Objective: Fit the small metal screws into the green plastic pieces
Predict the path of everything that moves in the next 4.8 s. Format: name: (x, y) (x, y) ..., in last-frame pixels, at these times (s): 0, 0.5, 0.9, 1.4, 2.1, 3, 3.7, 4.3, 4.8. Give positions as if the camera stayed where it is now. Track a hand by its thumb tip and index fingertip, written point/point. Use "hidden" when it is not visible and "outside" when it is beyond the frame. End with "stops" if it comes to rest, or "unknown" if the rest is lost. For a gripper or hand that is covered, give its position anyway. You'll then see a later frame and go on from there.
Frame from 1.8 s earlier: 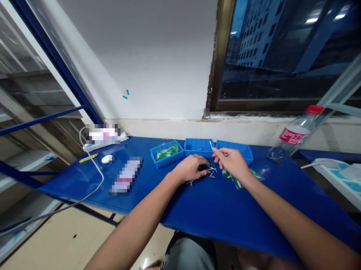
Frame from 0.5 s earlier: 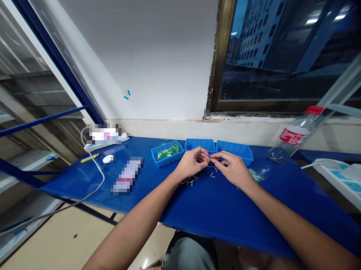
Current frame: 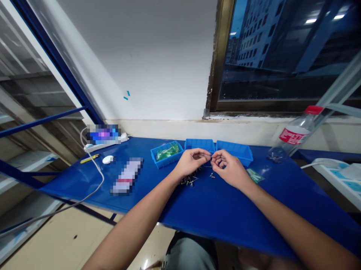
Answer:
small metal screw: (211, 157) (211, 159) (210, 162) (211, 158) (214, 148) hidden hidden hidden hidden
left hand: (210, 159)/(210, 155) (212, 161)/(212, 157) (208, 164)/(210, 149) (208, 158)/(208, 144) (208, 161)/(211, 154) (204, 168)/(212, 169) (202, 161)/(210, 159) (210, 158)/(212, 151) (211, 164)/(214, 157)
right hand: (213, 164)/(212, 158) (213, 161)/(212, 160) (212, 161)/(211, 161) (215, 158)/(214, 161) (215, 153)/(214, 155) (215, 154)/(218, 160) (215, 157)/(216, 160) (210, 163)/(210, 159) (213, 160)/(212, 158)

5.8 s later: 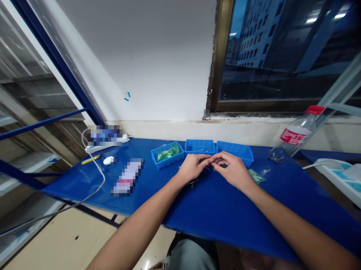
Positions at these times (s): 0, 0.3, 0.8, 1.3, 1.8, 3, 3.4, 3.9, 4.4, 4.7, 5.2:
left hand: (213, 161)/(216, 161) (211, 166)/(212, 157) (214, 169)/(217, 162) (210, 171)/(215, 171) (206, 159)/(210, 157) (209, 164)/(210, 147) (211, 161)/(211, 147) (197, 143)/(201, 142) (196, 143)/(201, 143) (198, 144)/(203, 143) (199, 145)/(204, 145)
right hand: (214, 163)/(211, 162) (212, 162)/(213, 161) (224, 155)/(220, 153) (222, 155)/(220, 152) (216, 159)/(214, 155) (213, 161)/(212, 161) (216, 159)/(215, 161) (211, 155)/(211, 160) (205, 172)/(200, 173) (209, 170)/(205, 172) (212, 167)/(202, 165)

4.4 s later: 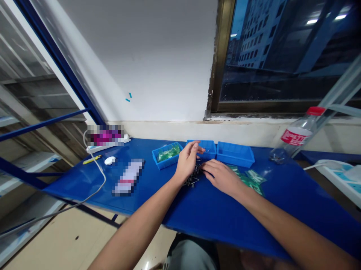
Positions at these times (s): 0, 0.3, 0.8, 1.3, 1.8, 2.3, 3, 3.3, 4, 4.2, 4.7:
left hand: (197, 144)/(202, 143) (199, 144)/(203, 144) (200, 145)/(205, 145) (210, 156)/(211, 154) (213, 158)/(209, 148) (211, 161)/(210, 148) (211, 158)/(207, 144) (210, 156)/(209, 147) (210, 169)/(211, 170) (209, 169)/(213, 167) (210, 161)/(209, 154)
right hand: (206, 172)/(201, 173) (210, 170)/(205, 173) (213, 168)/(203, 165) (215, 158)/(214, 156) (216, 160)/(210, 152) (213, 162)/(210, 160) (214, 161)/(212, 164) (214, 159)/(213, 161) (214, 155)/(215, 164) (217, 154)/(217, 160) (213, 160)/(213, 159)

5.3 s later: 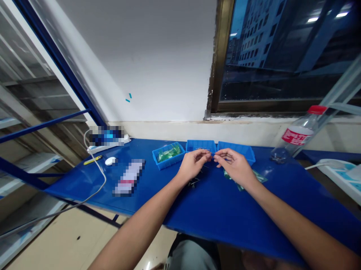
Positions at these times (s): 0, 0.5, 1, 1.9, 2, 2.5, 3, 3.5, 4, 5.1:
small metal screw: (213, 156) (212, 158) (216, 159) (212, 164) (214, 164) (214, 155) hidden hidden hidden hidden
left hand: (211, 157)/(212, 155) (209, 162)/(211, 149) (217, 160)/(217, 160) (211, 168)/(212, 146) (212, 168)/(213, 146) (210, 159)/(213, 157) (206, 169)/(211, 170) (205, 168)/(213, 168) (206, 160)/(209, 155) (215, 161)/(212, 154)
right hand: (215, 157)/(216, 156) (216, 165)/(212, 155) (216, 160)/(216, 156) (214, 164)/(213, 165) (216, 164)/(216, 165) (217, 155)/(216, 158) (214, 153)/(214, 161) (216, 154)/(216, 161) (217, 156)/(216, 156) (214, 162)/(216, 157)

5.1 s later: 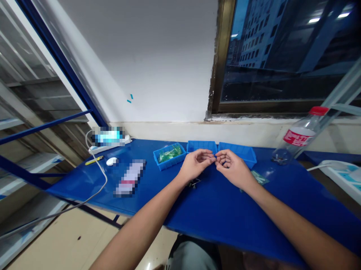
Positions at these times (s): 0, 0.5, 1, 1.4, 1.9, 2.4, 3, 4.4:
small metal screw: (215, 157) (215, 160) (216, 160) (214, 163) (214, 165) (209, 150) hidden hidden
left hand: (216, 162)/(213, 155) (212, 163)/(215, 162) (215, 163)/(213, 152) (213, 162)/(211, 146) (212, 167)/(214, 149) (201, 148)/(199, 140) (202, 149)/(202, 142) (211, 158)/(213, 157)
right hand: (215, 163)/(217, 158) (216, 160)/(216, 158) (216, 165)/(215, 159) (216, 162)/(214, 162) (216, 162)/(216, 164) (213, 154)/(213, 163) (201, 180)/(193, 175) (216, 161)/(212, 161)

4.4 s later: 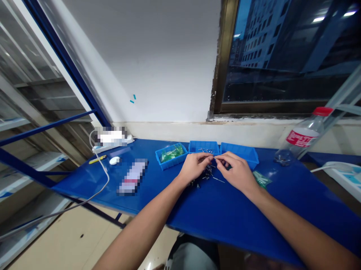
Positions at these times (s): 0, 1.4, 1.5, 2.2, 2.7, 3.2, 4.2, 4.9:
small metal screw: (214, 157) (215, 161) (216, 160) (213, 160) (215, 159) (220, 150) hidden hidden
small metal screw: hidden hidden hidden hidden (219, 181) (222, 180) (215, 160) (217, 157)
left hand: (213, 158)/(215, 157) (214, 161)/(217, 157) (215, 160)/(216, 152) (212, 162)/(212, 150) (214, 162)/(213, 148) (223, 178)/(223, 173) (213, 165)/(215, 164) (216, 159)/(214, 153)
right hand: (218, 161)/(214, 161) (216, 163)/(215, 158) (217, 163)/(214, 154) (215, 163)/(214, 160) (218, 159)/(217, 161) (221, 155)/(221, 157) (219, 162)/(215, 162) (220, 164)/(216, 159)

